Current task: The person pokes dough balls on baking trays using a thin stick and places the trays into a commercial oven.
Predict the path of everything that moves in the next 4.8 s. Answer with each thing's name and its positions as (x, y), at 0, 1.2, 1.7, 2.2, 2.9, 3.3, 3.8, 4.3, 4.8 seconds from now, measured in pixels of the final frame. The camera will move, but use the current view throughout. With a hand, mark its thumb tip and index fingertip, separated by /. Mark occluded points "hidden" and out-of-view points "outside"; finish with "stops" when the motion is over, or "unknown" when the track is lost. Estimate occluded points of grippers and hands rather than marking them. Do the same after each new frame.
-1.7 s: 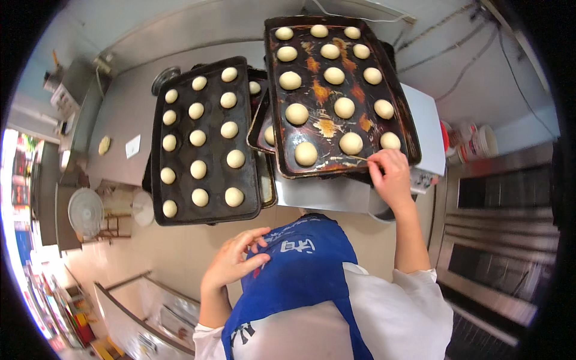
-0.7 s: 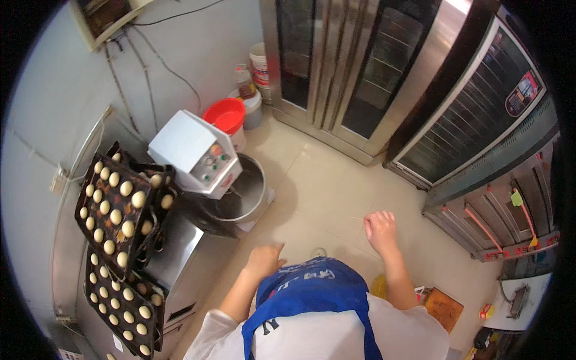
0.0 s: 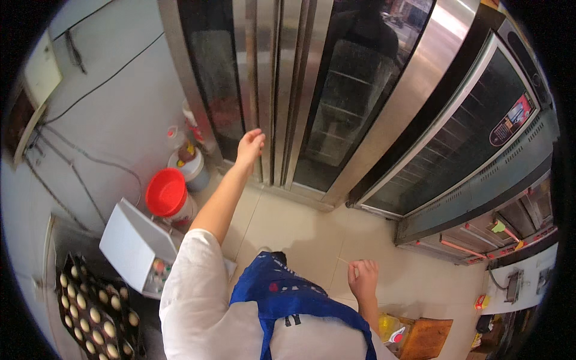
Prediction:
thin wooden stick: (344, 262) (281, 176) (284, 174) (245, 248) (190, 352) (122, 352) (94, 340) (89, 344) (91, 339)
orange-stained baking tray of dough balls: (90, 319) (90, 319) (90, 319) (90, 319) (90, 319) (90, 319) (95, 347) stops
steel oven door with glass window: (216, 81) (158, 132) (159, 130) (161, 116) stops
left hand: (264, 136)/(261, 133) (167, 173)/(147, 176) (153, 165)/(127, 175) (261, 239)/(247, 234) outside outside outside outside outside
right hand: (353, 266)/(355, 266) (290, 171)/(291, 169) (292, 170)/(293, 167) (285, 220)/(283, 221) (195, 349)/(193, 347) (127, 353)/(126, 352) (97, 340)/(97, 340) (92, 346)/(93, 345) (93, 341)/(94, 340)

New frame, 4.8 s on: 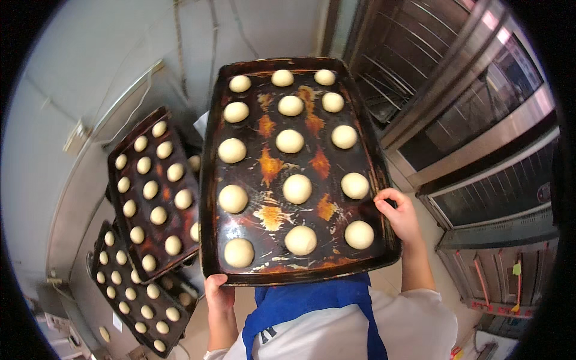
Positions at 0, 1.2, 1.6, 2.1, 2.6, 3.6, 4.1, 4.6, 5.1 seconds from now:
thin wooden stick: (373, 193) (363, 190) (367, 178) hidden hidden outside outside (345, 258) (346, 265)
orange-stained baking tray of dough balls: (292, 157) (289, 151) (292, 145) (273, 104) (289, 67) (543, 240) stops
left hand: (221, 277)/(222, 250) (217, 259)/(216, 234) (217, 241)/(216, 231) (204, 166)/(203, 164) (230, 115)/(219, 114) unknown
right hand: (377, 203)/(377, 203) (368, 198)/(368, 198) (370, 188)/(369, 189) (379, 252)/(380, 252) (358, 248)/(359, 247) outside outside (361, 256)/(361, 256) (359, 260)/(361, 260)

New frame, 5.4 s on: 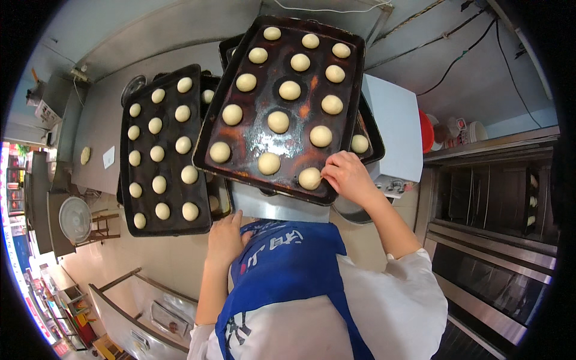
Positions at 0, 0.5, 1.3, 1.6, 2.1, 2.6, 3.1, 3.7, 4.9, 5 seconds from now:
thin wooden stick: (319, 178) (350, 67) (354, 44) (353, 43) (352, 43) (354, 45) (347, 45) (349, 135) (398, 277) (401, 306)
reddish-brown baking tray of dough balls: (284, 103) (284, 103) (284, 103) (284, 103) (284, 103) (284, 103) (284, 103) (285, 100) (367, 194) (380, 222)
left hand: (250, 234)/(239, 212) (242, 222)/(231, 203) (259, 213)/(246, 196) (259, 214)/(246, 197) (263, 213)/(250, 197) (265, 214)/(253, 198) (268, 216)/(256, 200) (208, 170)/(212, 165) (236, 281)/(252, 248) (242, 305)/(256, 270)
right hand: (329, 176)/(331, 174) (359, 70)/(359, 68) (364, 45)/(363, 44) (364, 42)/(364, 41) (360, 43)/(359, 42) (364, 43)/(362, 42) (357, 41)/(355, 40) (351, 139)/(352, 137) (396, 284)/(397, 285) (403, 311)/(404, 312)

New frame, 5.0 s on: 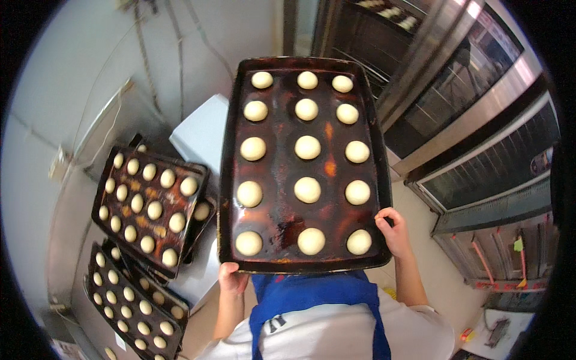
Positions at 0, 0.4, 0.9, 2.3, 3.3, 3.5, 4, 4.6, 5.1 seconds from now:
thin wooden stick: (373, 214) (373, 212) (362, 211) hidden hidden hidden hidden hidden (269, 227)
reddish-brown baking tray of dough balls: (307, 157) (315, 159) (317, 153) (299, 127) (326, 72) (326, 72) (326, 72) hidden hidden
steel oven door with glass window: (304, 29) (304, 29) (304, 29) (304, 29) (218, 55) (388, 41) (439, 91) hidden hidden
steel oven door with glass window: (450, 90) (450, 90) (450, 90) (450, 90) (474, 192) (464, 234) (468, 238) stops
left hand: (236, 265)/(239, 237) (239, 260)/(242, 231) (245, 242)/(247, 222) (257, 163)/(261, 166) (181, 140)/(192, 135) (342, 73)/(345, 75) (426, 121)/(423, 118) (419, 250)/(414, 245) outside/(379, 343)
right hand: (379, 219)/(380, 219) (375, 220)/(375, 221) (364, 217)/(364, 219) (420, 182)/(421, 180) (445, 258)/(443, 258) (434, 259)/(434, 259) (407, 268)/(405, 265) (316, 235)/(313, 234) (275, 220)/(273, 219)

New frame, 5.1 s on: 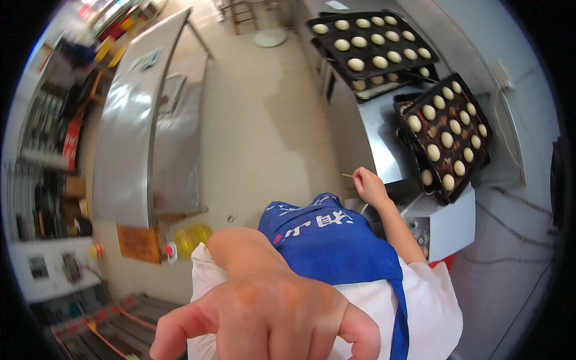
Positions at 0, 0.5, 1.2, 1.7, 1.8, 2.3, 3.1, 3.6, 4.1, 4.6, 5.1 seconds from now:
thin wooden stick: (347, 175) (290, 112) (339, 68) (383, 87) (383, 92) (386, 82) (412, 236) outside hidden hidden hidden
black baking tray of dough balls: (376, 40) (376, 40) (376, 40) (376, 40) (382, 49) (381, 58) (447, 200) outside hidden hidden hidden
right hand: (354, 185)/(355, 183) (301, 116)/(302, 115) (348, 73)/(349, 73) (385, 92)/(385, 94) (383, 95)/(384, 97) (386, 84)/(385, 86) (406, 241)/(404, 241) outside unknown

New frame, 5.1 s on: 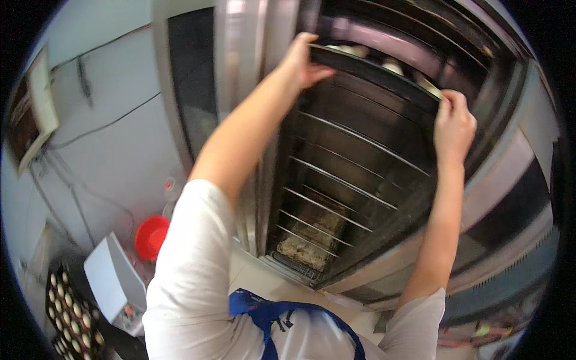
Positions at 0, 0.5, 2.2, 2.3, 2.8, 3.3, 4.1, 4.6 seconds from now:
thin wooden stick: hidden hidden (88, 359) (89, 358) (93, 357) outside (79, 325) (83, 321)
left hand: (317, 35)/(323, 51) (289, 280)/(285, 274) outside outside outside outside outside outside
right hand: (446, 97)/(447, 96) (443, 138)/(445, 138) (88, 356)/(87, 356) (88, 355)/(87, 354) (92, 353)/(91, 352) (92, 355)/(90, 355) (78, 321)/(78, 321) (83, 318)/(83, 317)

